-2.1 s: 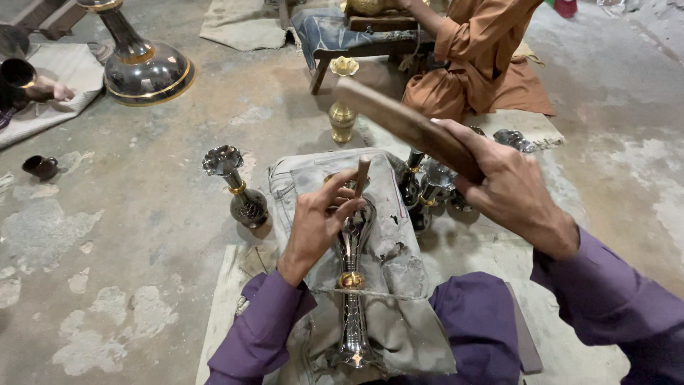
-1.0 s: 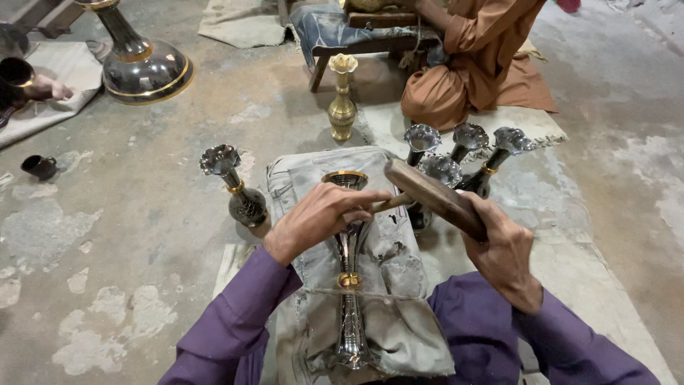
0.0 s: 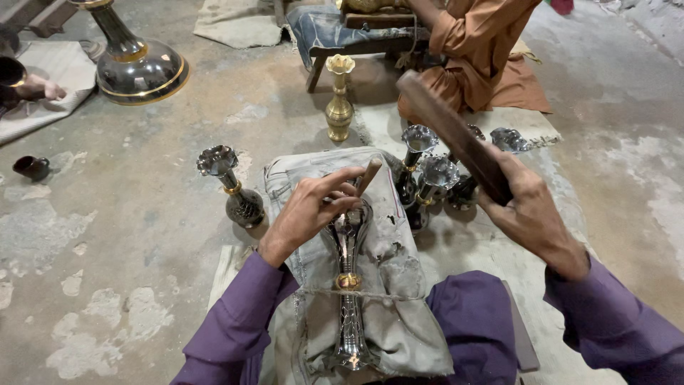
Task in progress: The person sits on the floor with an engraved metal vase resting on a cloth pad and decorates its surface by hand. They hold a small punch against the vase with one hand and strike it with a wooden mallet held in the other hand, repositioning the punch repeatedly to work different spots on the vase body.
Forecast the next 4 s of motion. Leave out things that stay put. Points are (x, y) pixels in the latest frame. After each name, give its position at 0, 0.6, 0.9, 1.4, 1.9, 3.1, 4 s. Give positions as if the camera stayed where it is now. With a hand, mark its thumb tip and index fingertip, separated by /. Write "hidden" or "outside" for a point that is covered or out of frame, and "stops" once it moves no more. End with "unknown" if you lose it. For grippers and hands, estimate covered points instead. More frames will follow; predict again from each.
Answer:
wooden mallet stick: (457, 140) (457, 154) (418, 130) (386, 116) (362, 131) (493, 225) (459, 209)
small metal punch: (366, 180) (361, 178) (355, 179) (341, 182) (330, 194) (389, 220) (369, 187)
left hand: (357, 203)/(365, 168) (358, 202)/(358, 170) (356, 203)/(352, 170) (349, 203)/(341, 173) (346, 209)/(328, 181) (363, 224)/(391, 205) (358, 209)/(368, 174)
right hand: (475, 190)/(478, 138) (481, 167)/(447, 128) (467, 157)/(445, 109) (438, 152)/(412, 94) (418, 158)/(397, 103) (467, 223)/(485, 204) (476, 234)/(455, 191)

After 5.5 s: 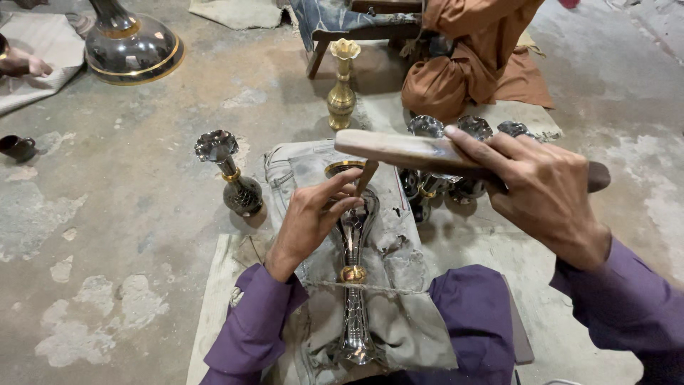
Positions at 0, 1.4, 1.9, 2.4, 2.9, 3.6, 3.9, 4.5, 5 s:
wooden mallet stick: (468, 158) (402, 143) (446, 188) (449, 210) (365, 355) (382, 295) (461, 247) (411, 237) (457, 192)
small metal punch: (364, 180) (335, 191) (365, 202) (372, 207) (328, 278) (305, 224) (358, 174) (389, 187) (394, 191)
left hand: (358, 201)/(361, 167) (345, 205)/(334, 178) (359, 215)/(364, 186) (352, 216)/(368, 195) (346, 296)/(329, 269) (317, 244)/(303, 216) (358, 198)/(359, 163) (372, 206)/(392, 174) (375, 208)/(395, 177)
right hand: (489, 167)/(457, 135) (440, 164)/(407, 112) (454, 202)/(450, 167) (475, 228)/(478, 206) (395, 366)/(372, 334) (398, 332)/(398, 307) (399, 300)/(413, 284) (427, 272)/(424, 226) (457, 239)/(477, 198)

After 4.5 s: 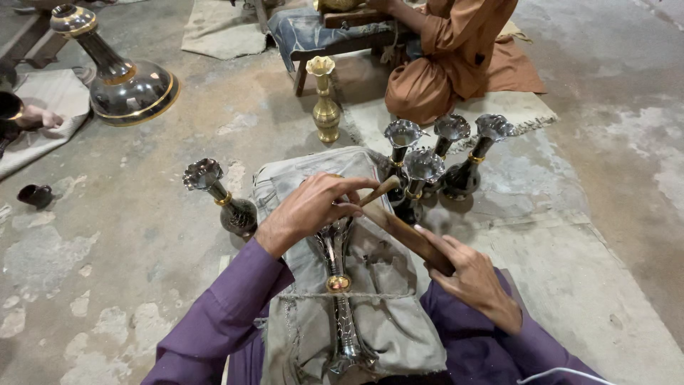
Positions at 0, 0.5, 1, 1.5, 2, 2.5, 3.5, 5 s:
wooden mallet stick: (411, 240) (448, 189) (451, 179) (435, 181) (451, 159) (428, 155) (389, 148) (437, 212)
small metal punch: (376, 194) (381, 197) (379, 197) (376, 200) (360, 196) (360, 197) (338, 203) (369, 200)
left hand: (362, 214)/(378, 180) (365, 216)/(381, 183) (363, 217)/(378, 188) (362, 218)/(375, 187) (352, 216)/(357, 182) (351, 217)/(353, 186) (340, 220)/(331, 191) (357, 220)/(370, 188)
right hand: (431, 273)/(423, 227) (455, 238)/(469, 194) (446, 241)/(455, 194) (445, 233)/(453, 188) (451, 219)/(457, 184) (446, 204)/(453, 161) (436, 194)/(432, 149) (447, 245)/(452, 223)

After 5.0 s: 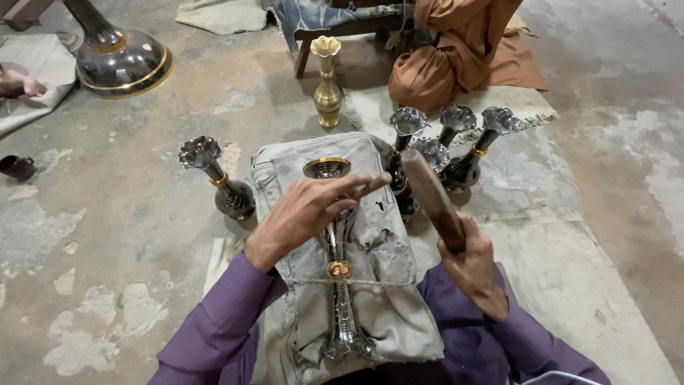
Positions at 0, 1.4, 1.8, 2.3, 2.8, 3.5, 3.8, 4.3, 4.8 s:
wooden mallet stick: (435, 203) (446, 177) (431, 156) (391, 145) (379, 159) (378, 162) (403, 169) (414, 189) (433, 185)
small metal punch: (370, 187) (364, 193) (359, 189) (341, 186) (318, 196) (324, 199) (338, 195) (365, 202) (356, 194)
left hand: (356, 208)/(372, 176) (351, 208)/(362, 177) (349, 205)/(354, 175) (336, 203)/(336, 174) (331, 210)/(315, 186) (335, 210)/(322, 190) (336, 208)/(331, 180) (354, 217)/(366, 190) (347, 210)/(358, 181)
right hand: (442, 236)/(448, 215) (454, 215)/(463, 178) (450, 186)/(463, 151) (432, 176)/(430, 129) (409, 158)/(393, 129) (419, 165)/(399, 140) (435, 179)/(423, 150) (445, 205)/(447, 186) (440, 228)/(445, 201)

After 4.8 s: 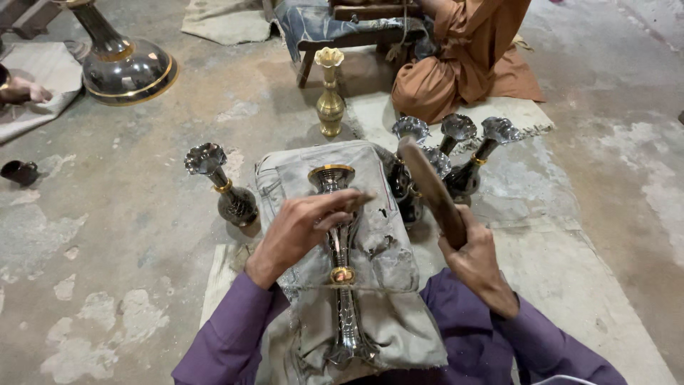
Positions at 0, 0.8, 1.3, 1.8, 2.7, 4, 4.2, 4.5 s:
wooden mallet stick: (434, 194) (427, 187) (426, 189) (422, 183) (357, 155) (321, 185) (364, 172) (350, 155)
small metal punch: (358, 201) (361, 199) (358, 199) (351, 200) (315, 208) (312, 216) (319, 211) (335, 200)
left hand: (349, 217)/(361, 188) (350, 216)/(359, 185) (346, 216)/(353, 186) (343, 215)/(345, 187) (329, 218)/(315, 199) (330, 223)/(315, 208) (334, 220)/(319, 197) (340, 219)/(334, 190)
right hand: (441, 235)/(446, 209) (459, 221)/(457, 176) (445, 209)/(438, 172) (433, 200)/(427, 162) (393, 164)/(368, 120) (359, 175)/(322, 152) (378, 167)/(360, 147) (405, 180)/(393, 142)

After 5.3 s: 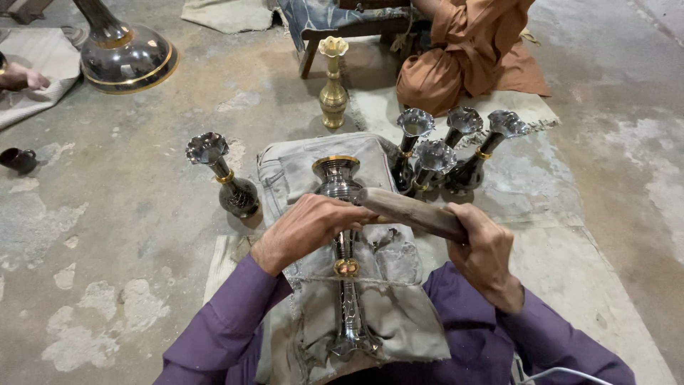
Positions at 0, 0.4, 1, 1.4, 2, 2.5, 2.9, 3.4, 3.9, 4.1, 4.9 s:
wooden mallet stick: (417, 216) (447, 192) (419, 147) (420, 174) (370, 151) (365, 148) (410, 149) (462, 205) (436, 218) (470, 218) (423, 184)
small metal punch: (374, 220) (347, 197) (341, 196) (339, 202) (327, 194) (317, 196) (362, 199) (381, 215) (377, 215) (377, 212) (327, 204)
left hand: (349, 218)/(382, 211) (341, 213)/(344, 185) (339, 212)/(340, 182) (336, 211)/(335, 186) (337, 213)/(328, 184) (333, 212)/(318, 187) (357, 218)/(364, 189) (362, 227)/(382, 202) (358, 222)/(379, 199) (360, 225)/(375, 201) (339, 214)/(324, 187)
right hand: (447, 226)/(449, 209) (454, 222)/(460, 194) (443, 192)/(451, 137) (431, 187)/(413, 142) (403, 160)/(380, 117) (402, 165)/(384, 118) (443, 197)/(436, 147) (442, 237)/(455, 218) (447, 240)/(454, 220) (449, 230)/(467, 217) (446, 196)/(425, 158)

